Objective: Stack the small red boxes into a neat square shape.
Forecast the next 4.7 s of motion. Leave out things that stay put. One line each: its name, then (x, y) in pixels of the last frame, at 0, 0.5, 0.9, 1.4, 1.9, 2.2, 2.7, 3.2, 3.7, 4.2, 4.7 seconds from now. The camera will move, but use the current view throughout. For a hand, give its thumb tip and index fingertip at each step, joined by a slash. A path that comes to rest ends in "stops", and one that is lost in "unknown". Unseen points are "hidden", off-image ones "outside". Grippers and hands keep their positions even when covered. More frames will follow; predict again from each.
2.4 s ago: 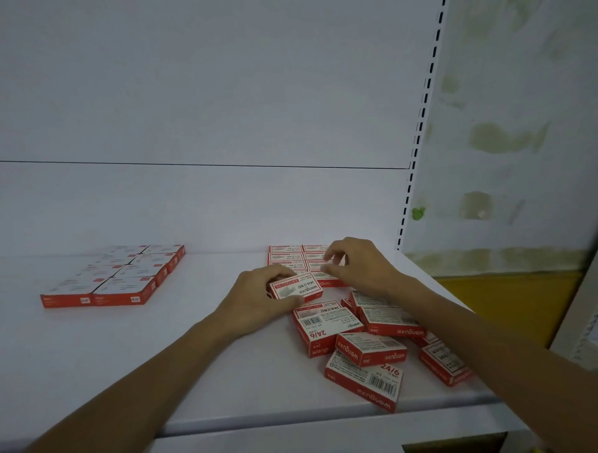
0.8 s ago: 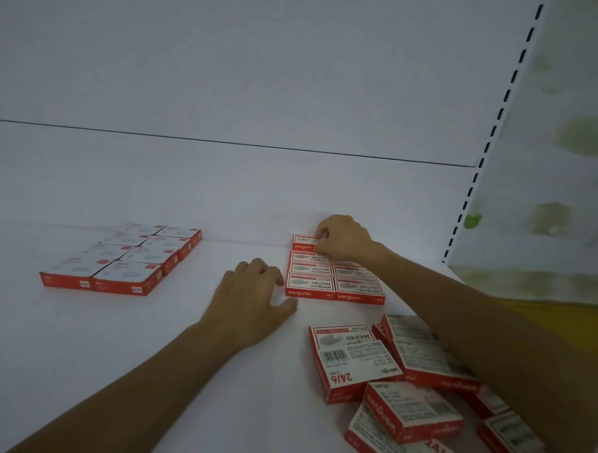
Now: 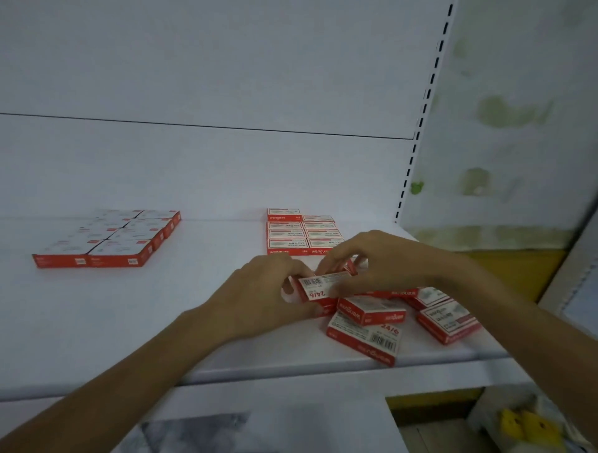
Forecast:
small red staple box: (323, 285) (294, 257) (304, 259) (301, 249) (307, 233) (320, 228) (323, 220) (315, 216) stops
left hand: (329, 302)/(323, 278) (272, 246)/(283, 258) (292, 273)/(298, 236) (288, 255)/(283, 213) (302, 254)/(291, 208) (317, 231)/(310, 201) (311, 251)/(308, 250) (310, 253)/(308, 251) (312, 249)/(309, 252) (357, 272)/(362, 253) (360, 269)/(366, 246)
right hand: (320, 287)/(307, 274) (299, 256)/(294, 236) (300, 240)/(309, 230) (298, 256)/(303, 225) (311, 246)/(318, 208) (323, 243)/(318, 210) (328, 224)/(328, 214) (320, 217)/(324, 213) (319, 215)/(319, 209) (368, 230)/(370, 238) (372, 236)/(374, 252)

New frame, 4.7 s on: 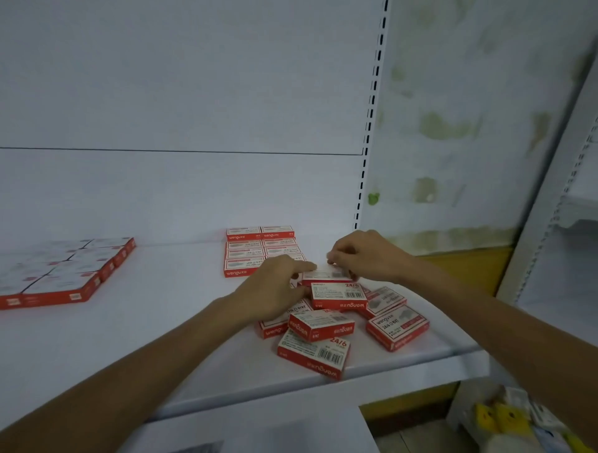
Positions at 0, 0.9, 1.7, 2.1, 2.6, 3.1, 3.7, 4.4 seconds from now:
small red staple box: (326, 275) (272, 236) (244, 237) (258, 245) (241, 245) (238, 239) (243, 237) (243, 237)
left hand: (314, 283)/(320, 260) (278, 255)/(259, 237) (250, 250)/(229, 212) (246, 276)/(235, 263) (244, 282)/(238, 266) (245, 282)/(240, 267) (255, 271)/(252, 268) (323, 296)/(333, 276)
right hand: (325, 250)/(329, 265) (271, 231)/(270, 209) (245, 256)/(241, 216) (261, 250)/(258, 232) (249, 249)/(251, 240) (247, 242)/(252, 238) (252, 232)/(256, 232) (330, 285)/(314, 267)

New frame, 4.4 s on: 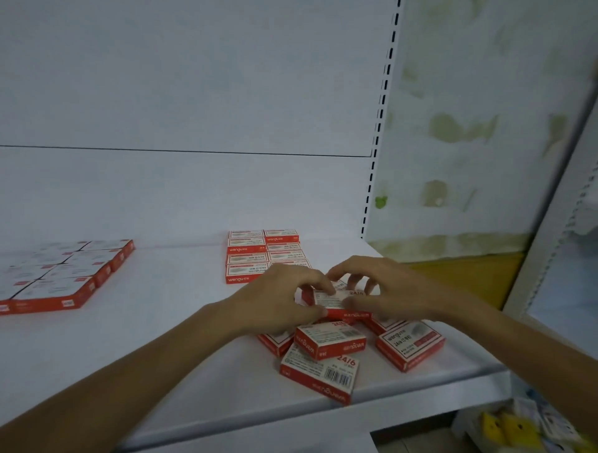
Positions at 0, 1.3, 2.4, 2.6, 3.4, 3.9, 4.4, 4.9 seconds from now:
small red staple box: (341, 303) (294, 249) (297, 251) (290, 252) (283, 242) stops
small red staple box: (269, 309) (269, 309) (269, 309) (269, 309) (269, 309) (269, 309) (257, 305) (238, 263)
left hand: (329, 308)/(341, 286) (316, 274)/(289, 209) (291, 273)/(281, 267) (287, 271)/(281, 267) (277, 260)/(277, 263) (267, 317)/(262, 293) (258, 321)/(257, 288) (222, 279)/(205, 278)
right hand: (337, 296)/(320, 275) (298, 233)/(288, 232) (299, 254)/(297, 233) (292, 254)/(293, 241) (287, 244)/(288, 228) (281, 286)/(262, 279) (266, 312)/(253, 290) (245, 276)/(242, 238)

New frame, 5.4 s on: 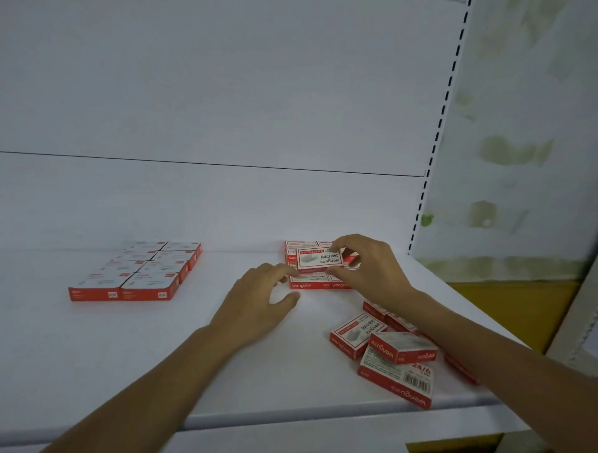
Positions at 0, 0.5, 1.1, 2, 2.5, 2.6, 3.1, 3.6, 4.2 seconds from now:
small red staple box: (320, 259) (306, 262) stops
small red staple box: (358, 333) (358, 333) (358, 333) (338, 295) (336, 266) (336, 266) (358, 270) (342, 262) (348, 262)
left hand: (300, 289)/(300, 269) (302, 309)/(304, 292) (326, 313)/(323, 294) (333, 307)/(326, 277) (322, 278)/(308, 251) (321, 278)/(308, 251) (340, 307)/(333, 294) (338, 307)/(333, 294) (373, 317)/(357, 296)
right hand: (324, 267)/(329, 247) (314, 264)/(317, 258) (326, 271)/(323, 262) (341, 302)/(336, 270) (341, 278)/(342, 242) (340, 278)/(341, 242) (359, 274)/(356, 261) (347, 267)/(345, 258) (381, 274)/(393, 284)

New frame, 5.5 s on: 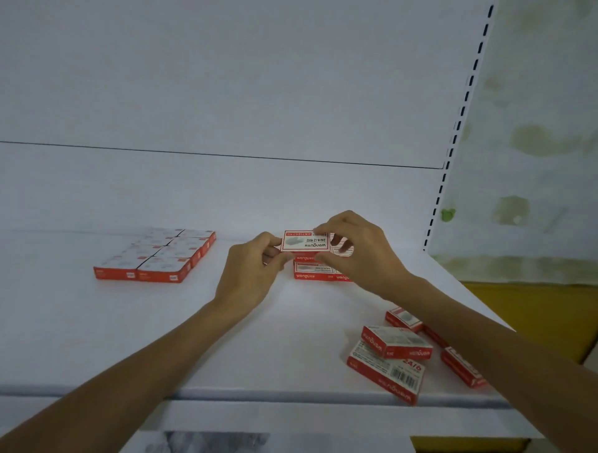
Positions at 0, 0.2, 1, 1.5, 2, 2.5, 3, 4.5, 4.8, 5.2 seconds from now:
small red staple box: (306, 241) (306, 253) (313, 264) stops
small red staple box: (405, 319) (405, 319) (405, 319) (405, 319) (414, 313) (384, 283) (359, 256) (352, 265) stops
small red staple box: (397, 342) (397, 342) (397, 342) (397, 342) (397, 342) (397, 342) (397, 342) (399, 339) (378, 318) (350, 283)
left hand: (289, 250)/(285, 241) (296, 261)/(287, 250) (299, 288)/(292, 273) (315, 290)/(321, 283) (402, 322)/(405, 300) (377, 293)/(371, 260) (345, 265)/(338, 239) (420, 355)/(405, 318) (381, 327)/(385, 311) (347, 285)/(345, 265)
right hand: (316, 253)/(313, 226) (315, 260)/(312, 238) (322, 266)/(322, 256) (331, 257)/(334, 244) (408, 320)/(400, 296) (375, 287)/(382, 267) (365, 269)/(367, 242) (378, 275)/(380, 279) (370, 286)/(373, 305) (358, 304)/(348, 264)

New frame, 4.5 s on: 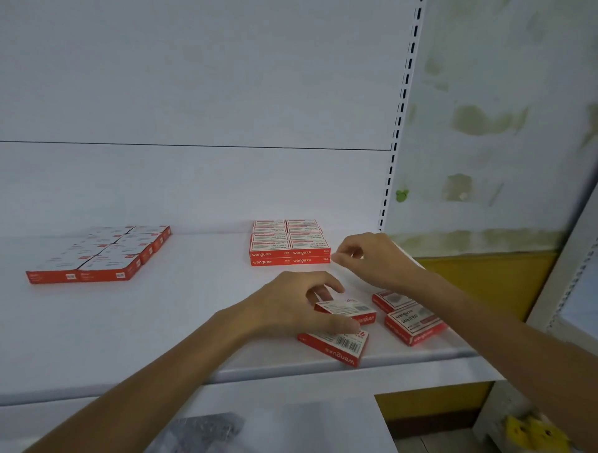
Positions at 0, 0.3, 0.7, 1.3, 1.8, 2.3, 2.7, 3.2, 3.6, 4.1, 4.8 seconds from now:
small red staple box: (346, 310) (328, 293) (301, 262) (289, 257) (282, 253) (279, 278) (271, 271) (272, 267) (271, 268) hidden hidden
small red staple box: (335, 344) (335, 344) (335, 344) (335, 344) (335, 344) (335, 344) (335, 344) (335, 344) (333, 337) (295, 276) (306, 271)
left hand: (362, 321)/(352, 290) (330, 301)/(333, 285) (297, 264)/(295, 245) (304, 277)/(275, 257) (307, 280)/(281, 235) (274, 282)/(260, 277) (266, 278)/(250, 269) (266, 276)/(254, 273) (332, 350)/(344, 309) (290, 255)/(281, 277) (312, 292)/(309, 230)
right hand: (330, 253)/(333, 258) (318, 263)/(324, 282) (310, 282)/(299, 245) (286, 251)/(282, 235) (274, 270)/(275, 246) (283, 286)/(276, 267) (281, 274)/(282, 266) (279, 271)/(284, 262) (304, 261)/(301, 256) (290, 271)/(287, 257) (301, 259)/(300, 242)

